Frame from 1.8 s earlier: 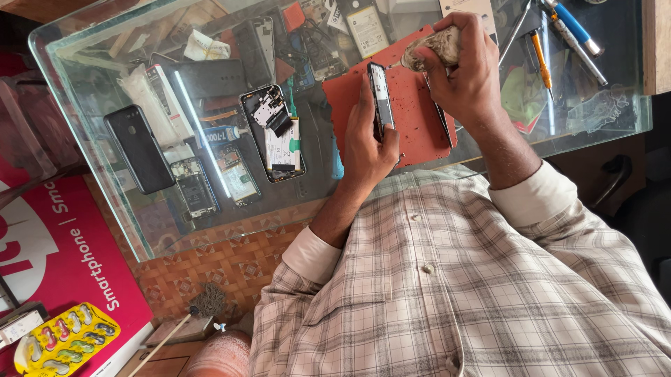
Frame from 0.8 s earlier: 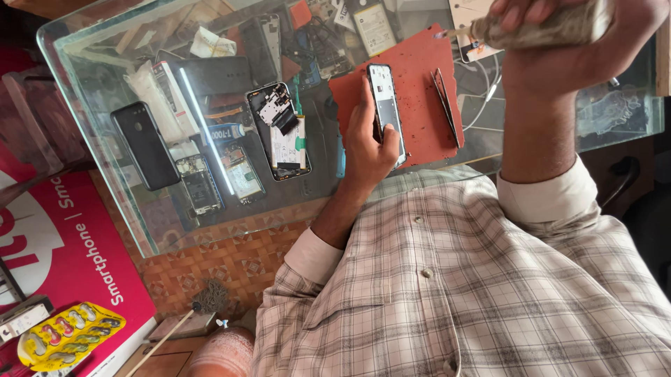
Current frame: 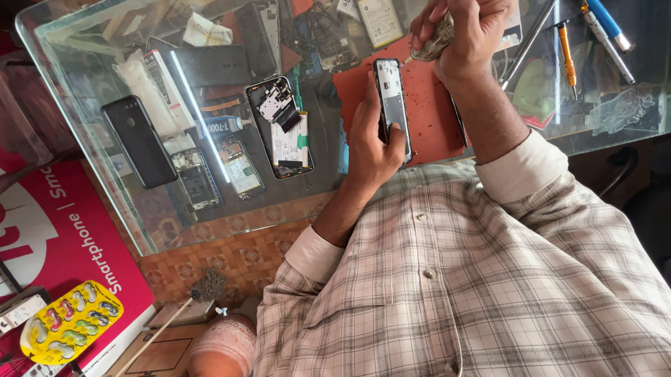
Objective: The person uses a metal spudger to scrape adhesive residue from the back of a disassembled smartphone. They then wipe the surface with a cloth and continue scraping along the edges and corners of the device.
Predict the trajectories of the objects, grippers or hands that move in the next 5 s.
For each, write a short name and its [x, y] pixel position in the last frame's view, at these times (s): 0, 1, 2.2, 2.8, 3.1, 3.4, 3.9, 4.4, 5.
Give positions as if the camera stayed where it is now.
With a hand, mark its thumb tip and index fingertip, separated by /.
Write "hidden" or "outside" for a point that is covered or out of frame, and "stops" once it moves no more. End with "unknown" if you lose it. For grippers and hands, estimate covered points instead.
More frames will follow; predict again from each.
grimy squeeze bottle with needle tip: [436, 40] [438, 58] [445, 74] [447, 85] [449, 87] [448, 93] [445, 108] [455, 121] [457, 139]
right hand: outside/[443, 22] [456, 6]/[443, 41] [464, 26]/[449, 59] [464, 42]/[448, 74] [466, 42]/[450, 73] [461, 50]/[450, 81] [450, 66]/[449, 96] [458, 92]/[451, 116] [462, 112]/[451, 135]

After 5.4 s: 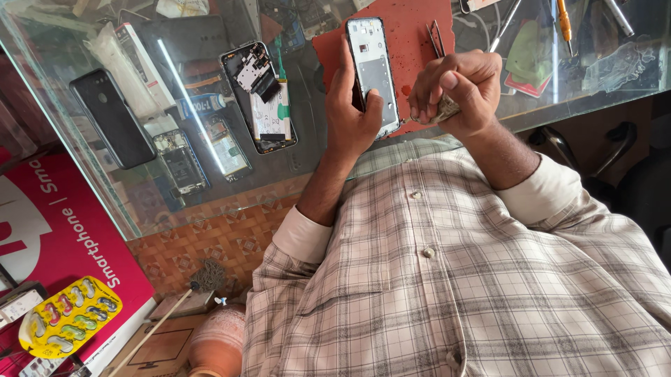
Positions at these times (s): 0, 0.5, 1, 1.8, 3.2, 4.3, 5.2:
phone mid-frame with silver and black plate: [372, 75] [373, 75] [371, 76] [375, 77] [375, 77] [383, 79] [387, 87]
grimy squeeze bottle with needle tip: [446, 109] [447, 113] [464, 74] [477, 53] [431, 107] [444, 94] [438, 82]
small translucent bottle cap: hidden hidden hidden hidden [359, 79] [381, 82] [387, 81]
left hand: [371, 91]/[342, 38] [371, 91]/[343, 37] [370, 92]/[341, 40] [370, 84]/[348, 51] [352, 90]/[354, 91] [381, 88]/[378, 91] [381, 90]/[376, 97]
right hand: [448, 77]/[440, 103] [448, 79]/[444, 108] [498, 25]/[466, 64] [507, 11]/[501, 16] [415, 94]/[426, 95] [472, 54]/[451, 73] [455, 31]/[444, 69]

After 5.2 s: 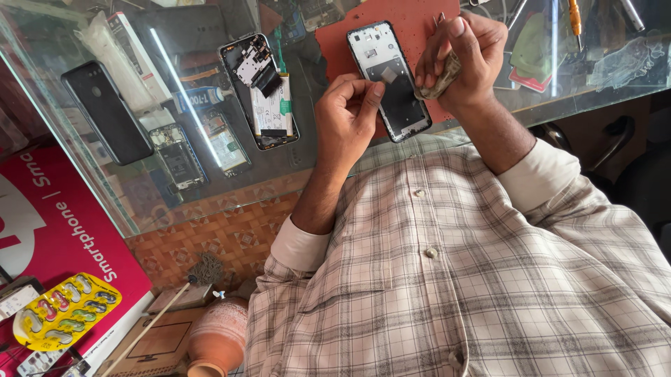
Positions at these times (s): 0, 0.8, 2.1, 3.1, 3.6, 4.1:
grimy squeeze bottle with needle tip: [441, 76] [413, 14] [489, 59] [474, 111] hidden hidden
small translucent bottle cap: [389, 75] [389, 83] [442, 99] hidden hidden hidden
left hand: [382, 84]/[377, 91] [381, 92]/[378, 96] [431, 113]/[417, 105] [425, 107]/[430, 97] [401, 84]/[340, 47] [396, 85]/[347, 32]
right hand: [459, 24]/[448, 62] outside [530, 7]/[508, 23] [470, 137]/[473, 93] outside outside

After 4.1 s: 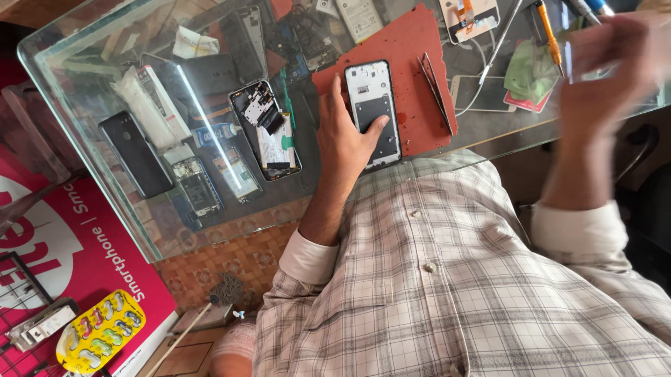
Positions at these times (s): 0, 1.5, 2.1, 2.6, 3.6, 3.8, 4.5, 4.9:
metal tweezers: [436, 93] hidden [400, 56] [400, 56] [381, 81] [388, 104] [432, 162] [423, 155]
left hand: [385, 118]/[336, 74] [378, 107]/[351, 62] [377, 105]/[352, 57] [377, 105]/[353, 56] [378, 104]/[352, 57] [377, 105]/[350, 58] [358, 103]/[321, 57] [360, 103]/[322, 57]
right hand: [545, 35]/[571, 26] [628, 57]/[638, 27] [411, 73]/[401, 63] [403, 78]/[389, 58] [404, 86]/[394, 80] [409, 110]/[400, 104] [435, 166]/[428, 146] [426, 163]/[420, 152]

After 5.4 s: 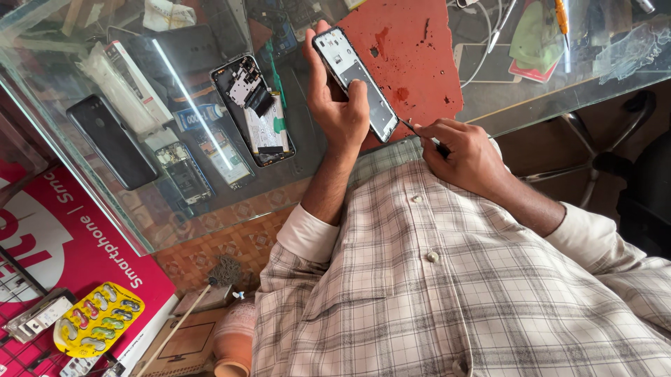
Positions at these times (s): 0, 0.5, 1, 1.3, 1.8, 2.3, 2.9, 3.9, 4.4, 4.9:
metal tweezers: [424, 135] [413, 126] [400, 109] [399, 108] [397, 99] [387, 84] [382, 82] [367, 59] [363, 50] [365, 56]
right hand: [425, 143]/[418, 130] [423, 142]/[411, 126] [418, 136]/[408, 115] [416, 129]/[405, 109] [413, 124]/[400, 104] [406, 117]/[394, 96] [398, 107]/[385, 86] [387, 92]/[376, 77] [377, 78]/[373, 70] [376, 72]/[371, 65]

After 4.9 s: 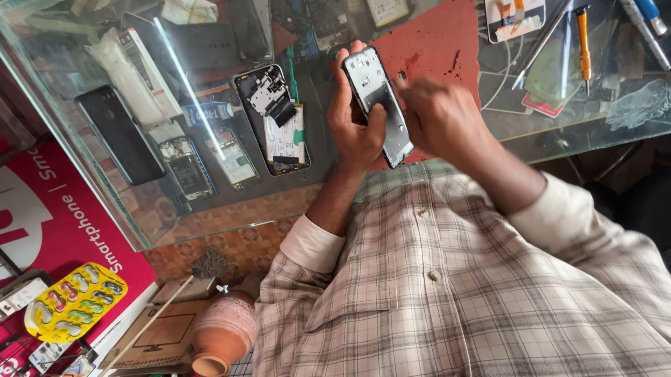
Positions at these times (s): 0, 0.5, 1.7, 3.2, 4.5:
right hand: [401, 97]/[397, 89] [400, 94]/[395, 88] [419, 130]/[406, 113] [396, 83]/[389, 71] [404, 98]/[412, 101]

